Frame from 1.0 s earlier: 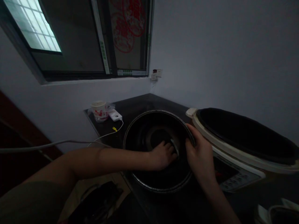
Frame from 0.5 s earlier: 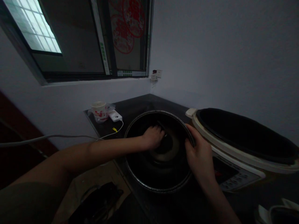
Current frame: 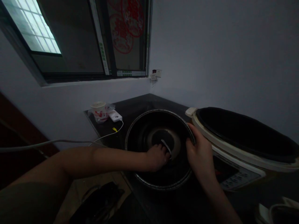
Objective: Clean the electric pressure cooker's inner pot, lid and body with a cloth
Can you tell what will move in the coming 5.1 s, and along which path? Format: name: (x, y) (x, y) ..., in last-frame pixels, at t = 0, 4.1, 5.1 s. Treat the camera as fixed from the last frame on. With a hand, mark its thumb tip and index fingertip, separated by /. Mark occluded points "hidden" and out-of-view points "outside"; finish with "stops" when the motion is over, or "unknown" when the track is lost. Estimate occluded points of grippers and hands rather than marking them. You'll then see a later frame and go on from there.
gold inner pot with black interior: (160, 150) (157, 157) (159, 153)
black and white cloth: (166, 148) (174, 138) hidden
left hand: (164, 161)/(166, 156) (166, 144)/(175, 147) unknown

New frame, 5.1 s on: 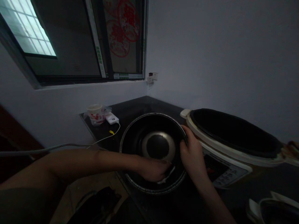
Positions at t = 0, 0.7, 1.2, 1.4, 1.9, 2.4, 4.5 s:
gold inner pot with black interior: (154, 153) (156, 150) (148, 154) (148, 154) (149, 154) (147, 155) (143, 156)
black and white cloth: hidden (160, 178) (152, 178) (153, 176) (157, 165) (154, 145) hidden
right hand: (182, 139)/(178, 125) (182, 140)/(177, 126) (174, 144)/(168, 130) (175, 144)/(169, 132) (174, 145)/(170, 133) (170, 134)/(166, 130) unknown

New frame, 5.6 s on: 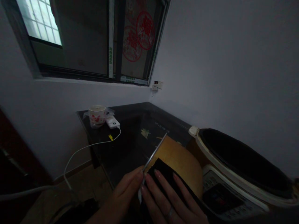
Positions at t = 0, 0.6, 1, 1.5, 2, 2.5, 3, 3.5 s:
gold inner pot with black interior: (172, 173) (163, 179) (161, 179) (169, 172) (159, 179) (156, 183) (154, 179) (155, 176)
black and white cloth: (164, 184) (180, 143) (174, 160) (161, 172) (177, 141) (163, 159) (166, 157) (185, 148)
left hand: (140, 174)/(147, 169) (134, 171)/(142, 165) (141, 165)/(147, 162) (146, 166)/(152, 163) (125, 170)/(127, 165) (133, 164)/(135, 170) (124, 167)/(128, 163) (119, 163)/(124, 159)
right hand: (153, 205)/(142, 186) (178, 146)/(170, 137) (177, 166)/(163, 146) (160, 186)/(148, 161) (175, 144)/(168, 140) (166, 169)/(155, 144) (175, 170)/(162, 142) (182, 148)/(175, 142)

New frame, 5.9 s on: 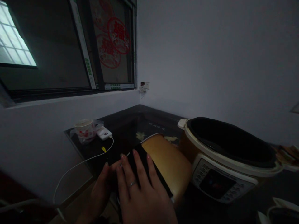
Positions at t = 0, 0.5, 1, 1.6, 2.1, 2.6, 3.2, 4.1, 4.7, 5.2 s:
gold inner pot with black interior: (156, 171) (149, 179) (151, 180) (147, 179) (143, 181) (154, 178) (147, 173) (154, 165) (144, 174) (143, 174)
black and white cloth: (143, 174) (168, 144) (177, 144) (165, 153) (155, 158) (147, 158) (163, 143) (138, 159) (167, 140) (160, 141)
left hand: (108, 163)/(125, 163) (115, 166)/(120, 163) (111, 170)/(118, 167) (115, 168)/(123, 169) (114, 163)/(119, 156) (128, 147)/(129, 157) (116, 157)/(118, 165) (114, 161)/(119, 160) (111, 163)/(116, 160) (111, 164)/(115, 162)
right hand: (117, 189)/(116, 165) (166, 147)/(160, 137) (173, 146)/(167, 144) (163, 163)/(156, 142) (159, 176)/(150, 144) (131, 166)/(133, 143) (165, 146)/(161, 133) (119, 173)/(119, 154) (166, 144)/(161, 136) (160, 146)/(156, 132)

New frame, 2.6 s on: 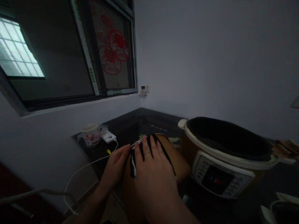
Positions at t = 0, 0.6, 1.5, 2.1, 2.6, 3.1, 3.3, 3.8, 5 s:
gold inner pot with black interior: (156, 174) (151, 171) (157, 164) (148, 173) (147, 173) (148, 172) (146, 174) (145, 175) (149, 173)
black and white cloth: (149, 156) (164, 142) (141, 157) (168, 140) (161, 140) (142, 155) (163, 146) (157, 150) (179, 150)
left hand: (132, 147)/(133, 156) (121, 157)/(123, 165) (119, 160)/(124, 161) (117, 162)/(121, 161) (117, 163)/(121, 162) (118, 165)/(123, 164) (115, 167)/(119, 166) (119, 167)/(122, 166) (115, 151)/(117, 162)
right hand: (135, 163)/(136, 143) (165, 144)/(162, 133) (125, 170)/(124, 153) (167, 143)/(162, 136) (161, 144)/(157, 132) (145, 165)/(136, 148) (168, 152)/(160, 137) (161, 160)/(150, 141) (176, 150)/(171, 149)

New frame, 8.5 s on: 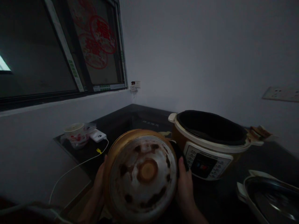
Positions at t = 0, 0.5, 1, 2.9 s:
gold inner pot with black interior: (142, 174) (149, 171) (149, 167) (149, 164)
black and white cloth: (180, 157) (182, 158) (166, 182) (121, 150)
right hand: (180, 156)/(175, 156) (178, 162)/(177, 147) (165, 202)/(163, 175) (118, 155)/(116, 150)

